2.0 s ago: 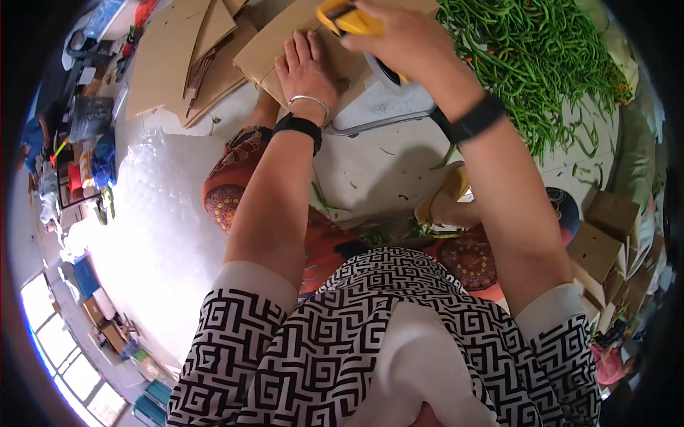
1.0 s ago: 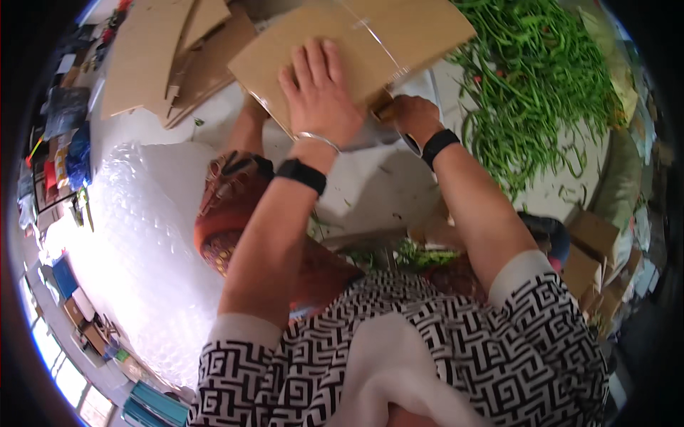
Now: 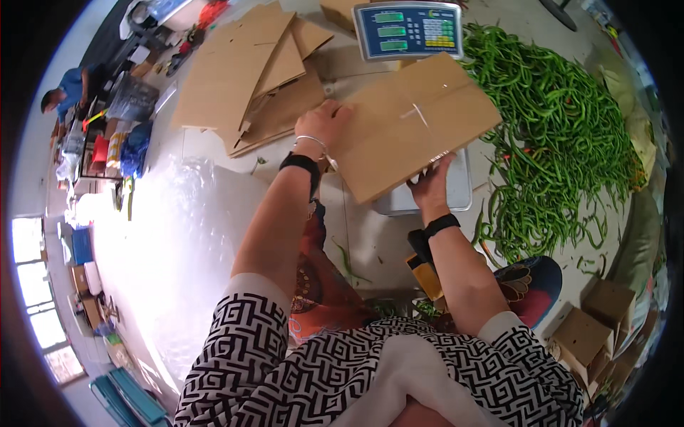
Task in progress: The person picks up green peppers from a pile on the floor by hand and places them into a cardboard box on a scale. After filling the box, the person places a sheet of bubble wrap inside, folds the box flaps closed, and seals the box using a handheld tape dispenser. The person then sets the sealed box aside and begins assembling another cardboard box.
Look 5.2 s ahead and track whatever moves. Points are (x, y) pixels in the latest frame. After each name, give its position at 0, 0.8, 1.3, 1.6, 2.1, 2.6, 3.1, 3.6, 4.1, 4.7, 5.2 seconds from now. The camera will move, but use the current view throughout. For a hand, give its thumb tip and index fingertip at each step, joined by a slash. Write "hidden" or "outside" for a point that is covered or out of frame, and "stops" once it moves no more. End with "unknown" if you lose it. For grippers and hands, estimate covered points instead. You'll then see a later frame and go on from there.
sealed cardboard box: (408, 126) (451, 210) (471, 109) (281, 177) (149, 282) (127, 303) (169, 315) (168, 253) (165, 250) (178, 266) (231, 309)
bubble wrap roll: (182, 256) (182, 256) (182, 256) (182, 256) (222, 227) (265, 199) (252, 172) (251, 187) (246, 197) (248, 203) (257, 216)
left hand: (346, 112)/(333, 113) (411, 199)/(394, 183) (176, 252)/(212, 205) (193, 280)/(203, 265) (171, 338)/(165, 315) (170, 361)/(159, 336) (221, 292)/(224, 280) (213, 280)/(217, 273) (156, 253)/(141, 259) (206, 271)/(187, 283) (305, 272)/(292, 271)
right hand: (455, 156)/(429, 153) (504, 222)/(485, 216) (531, 217)/(524, 202) (506, 179)/(522, 146) (242, 275)/(201, 242) (291, 188)/(283, 178) (417, 102)/(411, 71) (380, 140)/(374, 112) (403, 168)/(400, 135) (401, 185)/(403, 159) (454, 151)/(458, 134)

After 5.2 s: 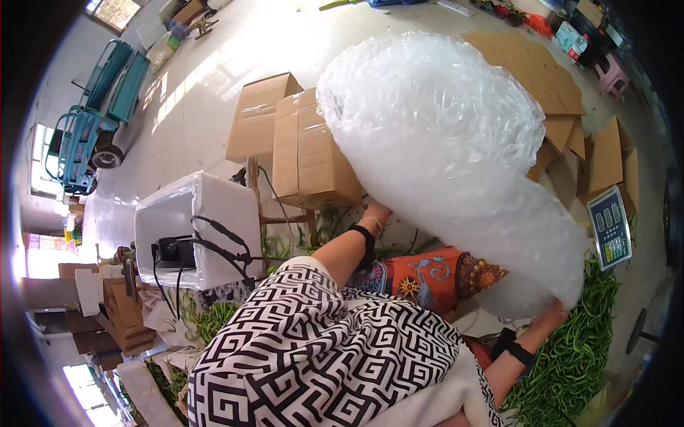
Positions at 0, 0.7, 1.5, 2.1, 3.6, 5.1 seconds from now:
sealed cardboard box: (313, 149) (318, 148) (303, 140) (335, 123) (300, 114) (300, 114)
bubble wrap roll: (438, 149) (452, 143) (438, 147) (459, 151) (445, 153) (425, 93)
left hand: (395, 212)/(385, 197) (354, 148)/(375, 145) (295, 112)/(284, 112) (373, 144)/(352, 122) (318, 124)/(316, 120) (508, 94)/(505, 102)
right hand: (557, 293)/(564, 290) (565, 295)/(572, 291) (549, 285)/(555, 281) (590, 298)/(593, 295) (534, 277)/(572, 257) (550, 326)/(552, 318)

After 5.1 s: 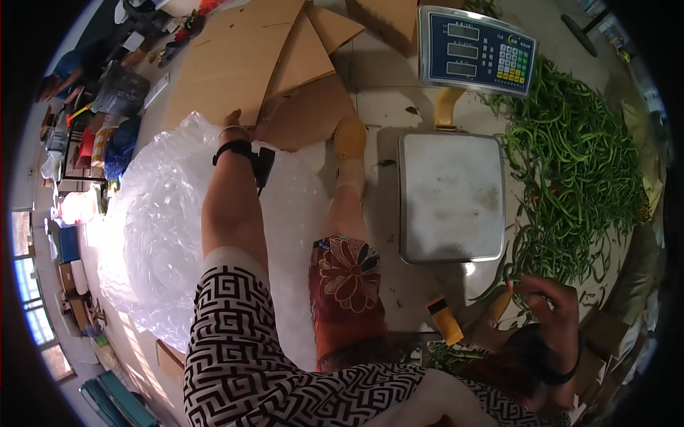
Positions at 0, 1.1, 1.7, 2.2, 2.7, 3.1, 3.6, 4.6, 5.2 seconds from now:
foldable cardboard box: (230, 66) (279, 76) (485, 316) (491, 327) (434, 263) (485, 337) (494, 343) (488, 245) (487, 244)
right hand: (530, 301)/(526, 283) (487, 415)/outside (529, 402)/(540, 392) (524, 418)/(527, 372) outside/(525, 398) outside/(516, 384) (530, 421)/(536, 414) (519, 325)/(529, 302) (545, 277)/(570, 228)

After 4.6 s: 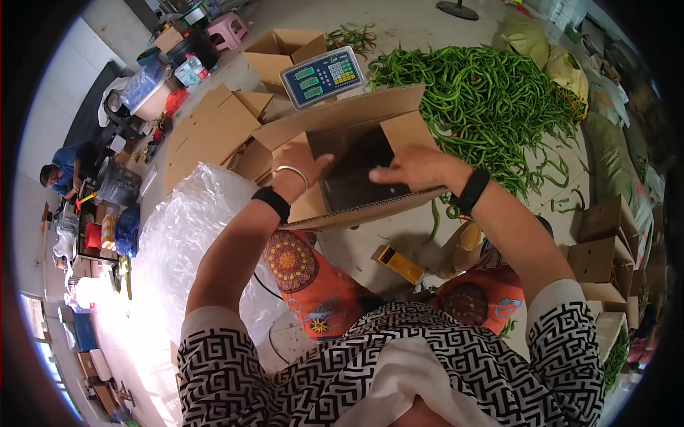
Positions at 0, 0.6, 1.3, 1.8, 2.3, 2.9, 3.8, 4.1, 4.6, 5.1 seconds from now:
yellow tape dispenser: (400, 264) (400, 264) (400, 264) (400, 264) (400, 264) (400, 264) (428, 89) (339, 112) (346, 123) (362, 119)
foldable cardboard box: (351, 160) (351, 161) (363, 150) (360, 155) (355, 162) (375, 161) (359, 158) (369, 170) stops
left hand: (326, 156)/(300, 152) (287, 180)/(296, 163) (300, 128)/(280, 118) (290, 127)/(271, 120) (289, 124)/(279, 114) (305, 112)/(296, 95) (287, 132)/(288, 118) (304, 122)/(302, 110) (306, 112)/(317, 116) (318, 121)/(332, 126)
right hand: (379, 179)/(404, 177) (411, 160)/(411, 124) (417, 151)/(429, 138) (387, 102)/(398, 82) (411, 140)/(417, 112) (436, 223)/(432, 220) (443, 111)/(438, 67) (357, 135)/(356, 96) (365, 151)/(368, 107) (374, 146)/(379, 105)

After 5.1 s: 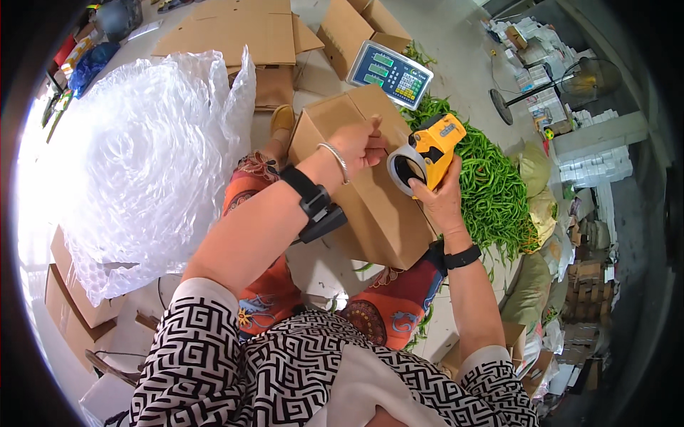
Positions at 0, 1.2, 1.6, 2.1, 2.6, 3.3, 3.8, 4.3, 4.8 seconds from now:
yellow tape dispenser: (427, 156) (416, 152) (411, 146) (410, 167) (409, 163) (395, 141) (447, 225) (442, 265) (405, 274)
foldable cardboard box: (366, 184) (366, 184) (366, 184) (366, 184) (365, 179) (391, 171) (420, 190) (433, 199) (430, 197)
left hand: (380, 118)/(382, 131) (388, 132)/(393, 126) (380, 135)/(387, 129) (282, 32)/(285, 32) (322, 145)/(322, 147) (358, 111)/(372, 97) (371, 110)/(369, 80) stops
right hand: (411, 182)/(439, 152) (405, 182)/(432, 147) (401, 176)/(429, 138) (407, 191)/(419, 143) (411, 184)/(420, 137) (400, 164)/(405, 128) (450, 253)/(452, 215) (440, 290)/(450, 258) (403, 294)/(406, 267)

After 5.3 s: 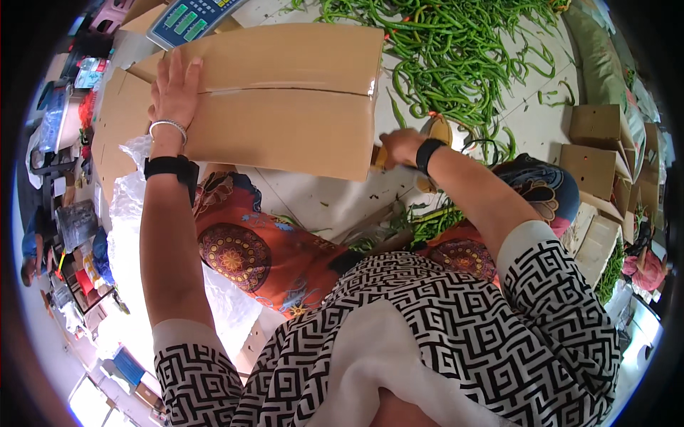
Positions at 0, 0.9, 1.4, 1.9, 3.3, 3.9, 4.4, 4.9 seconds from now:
yellow tape dispenser: (382, 157) (388, 190) stops
foldable cardboard box: (252, 112) (233, 116) (185, 147) (214, 97) (271, 94) (277, 107) (272, 110) (264, 112)
handful of green peppers: hidden hidden hidden hidden (434, 91) (434, 91) (435, 93) (465, 93)
right hand: (387, 168)/(388, 149) (368, 61)/(373, 57) (364, 62)/(371, 53) (378, 66)/(343, 81) unknown

